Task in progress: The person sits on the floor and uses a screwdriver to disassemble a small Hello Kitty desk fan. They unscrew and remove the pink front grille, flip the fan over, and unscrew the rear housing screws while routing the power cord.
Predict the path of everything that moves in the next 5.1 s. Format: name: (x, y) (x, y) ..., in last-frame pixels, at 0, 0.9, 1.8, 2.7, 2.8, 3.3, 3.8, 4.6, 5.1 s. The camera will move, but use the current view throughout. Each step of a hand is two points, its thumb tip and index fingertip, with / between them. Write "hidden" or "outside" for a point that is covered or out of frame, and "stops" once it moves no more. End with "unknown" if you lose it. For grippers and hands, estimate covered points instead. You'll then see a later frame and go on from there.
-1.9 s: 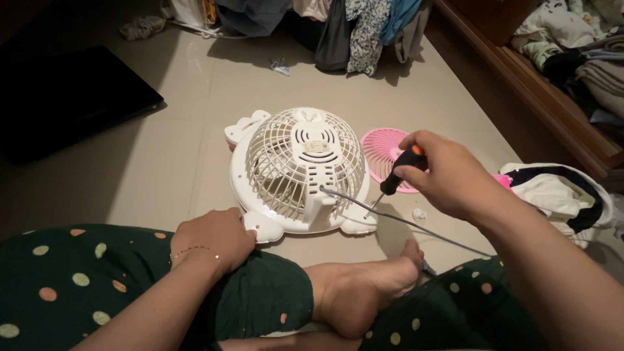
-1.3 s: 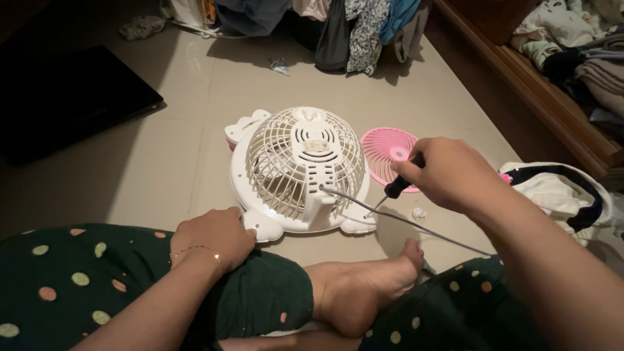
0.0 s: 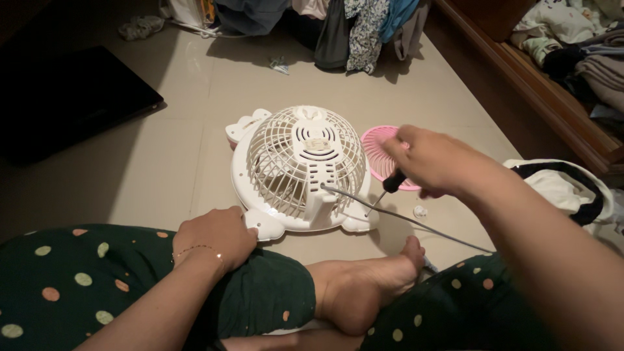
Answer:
right hand: (391, 153)/(402, 164) (392, 148)/(398, 154) (390, 176)/(397, 157) (382, 174)/(390, 157) (381, 165)/(395, 161) (389, 167)/(387, 144) (390, 164)/(395, 138) (398, 161)/(403, 137) (399, 160)/(401, 141)

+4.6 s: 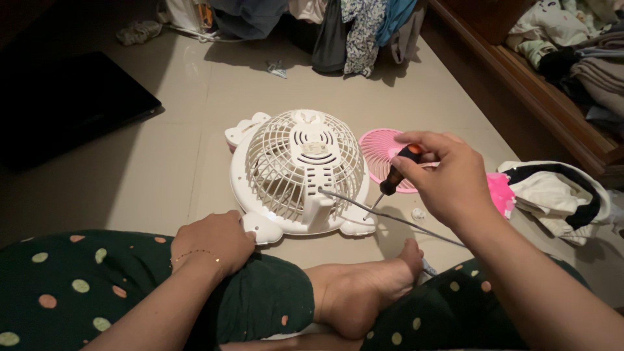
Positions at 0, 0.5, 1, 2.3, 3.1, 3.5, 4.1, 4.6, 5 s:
black and orange screwdriver: (392, 180) (391, 180) (390, 182) (354, 203) (355, 205) (355, 197) (343, 188) (332, 208) (308, 207)
gray power cord: (416, 228) (416, 228) (416, 228) (416, 228) (410, 261) (468, 258) (451, 229) (156, 254) (172, 238)
left hand: (248, 233)/(234, 230) (248, 234)/(235, 231) (249, 234)/(235, 231) (287, 203)/(304, 187) (422, 270)/(417, 264) (438, 283)/(423, 275) (415, 233)/(412, 232) (123, 222)/(97, 242) (181, 176)/(175, 160)
right hand: (395, 164)/(401, 141) (396, 164)/(398, 144) (393, 166)/(398, 150) (357, 199)/(351, 178) (353, 205)/(346, 186) (339, 184)/(347, 178) (342, 189)/(345, 169) (326, 196)/(331, 192) (316, 218)/(309, 205)

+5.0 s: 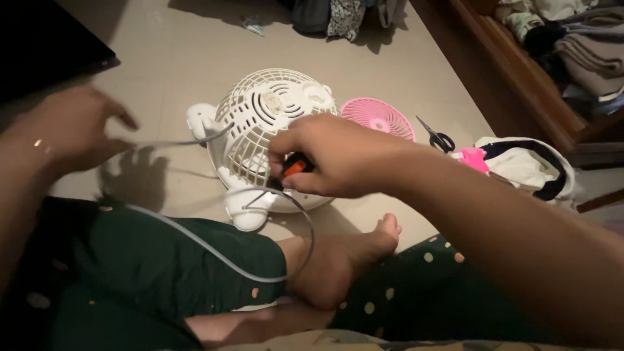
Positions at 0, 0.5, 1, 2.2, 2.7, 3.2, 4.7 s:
black and orange screwdriver: (284, 175) (219, 158) (222, 154) (222, 157) (210, 151) (209, 148) (225, 147)
gray power cord: (132, 207) (193, 228) (123, 178) stops
left hand: (143, 139)/(136, 121) (197, 150)/(200, 140) (237, 223)/(223, 191) (240, 222)/(222, 184) stops
right hand: (292, 188)/(285, 173) (187, 155)/(198, 136) (225, 150)/(210, 129) (227, 153)/(201, 131) (205, 141)/(178, 111) (202, 139)/(186, 99) (236, 137)/(210, 105)

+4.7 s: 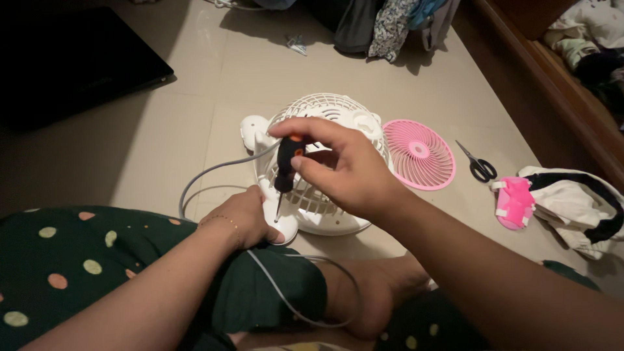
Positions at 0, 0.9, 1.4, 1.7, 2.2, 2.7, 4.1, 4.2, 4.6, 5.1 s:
black and orange screwdriver: (286, 175) (285, 172) (397, 174) (383, 180) (372, 187) (363, 201) (366, 192) stops
right hand: (296, 167)/(275, 136) (291, 169)/(278, 124) (409, 164)/(418, 126) (395, 171)/(401, 134) (377, 185)/(377, 146) (352, 187)/(359, 170) (354, 195)/(365, 173) (344, 180)/(367, 175) (363, 189)/(373, 167) (348, 175)/(368, 163)

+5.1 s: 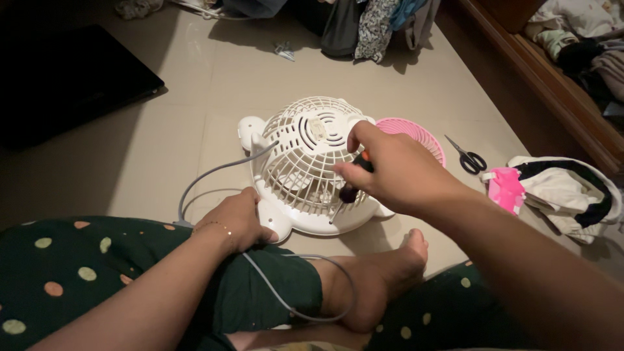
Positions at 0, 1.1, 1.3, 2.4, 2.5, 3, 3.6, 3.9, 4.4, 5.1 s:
right hand: (334, 170)/(354, 159) (332, 184)/(333, 150) (344, 181)/(338, 139) (361, 181)/(349, 160) (354, 185)/(347, 164) (355, 189)/(347, 173) (363, 181)/(352, 162) (364, 181)/(351, 160) (365, 174)/(358, 163) (360, 174)/(349, 151)

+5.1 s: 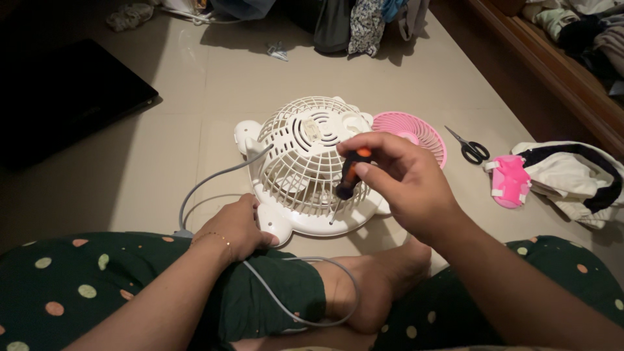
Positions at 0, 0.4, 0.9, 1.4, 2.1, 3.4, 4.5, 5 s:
black and orange screwdriver: (347, 184) (344, 186) (346, 187) (343, 190) (343, 176) (333, 171) (325, 190) (322, 202)
left hand: (274, 242)/(255, 207) (275, 242)/(255, 206) (271, 238)/(253, 202) (267, 237)/(253, 200) (265, 219)/(263, 201) (309, 239)/(304, 224) (301, 272)/(297, 236) (301, 271)/(299, 236)
right hand: (357, 174)/(344, 151) (354, 176)/(343, 149) (354, 174)/(344, 156) (350, 177)/(344, 155) (341, 157)/(355, 151) (326, 162)/(337, 144) (294, 203)/(314, 182) (314, 204)/(307, 179)

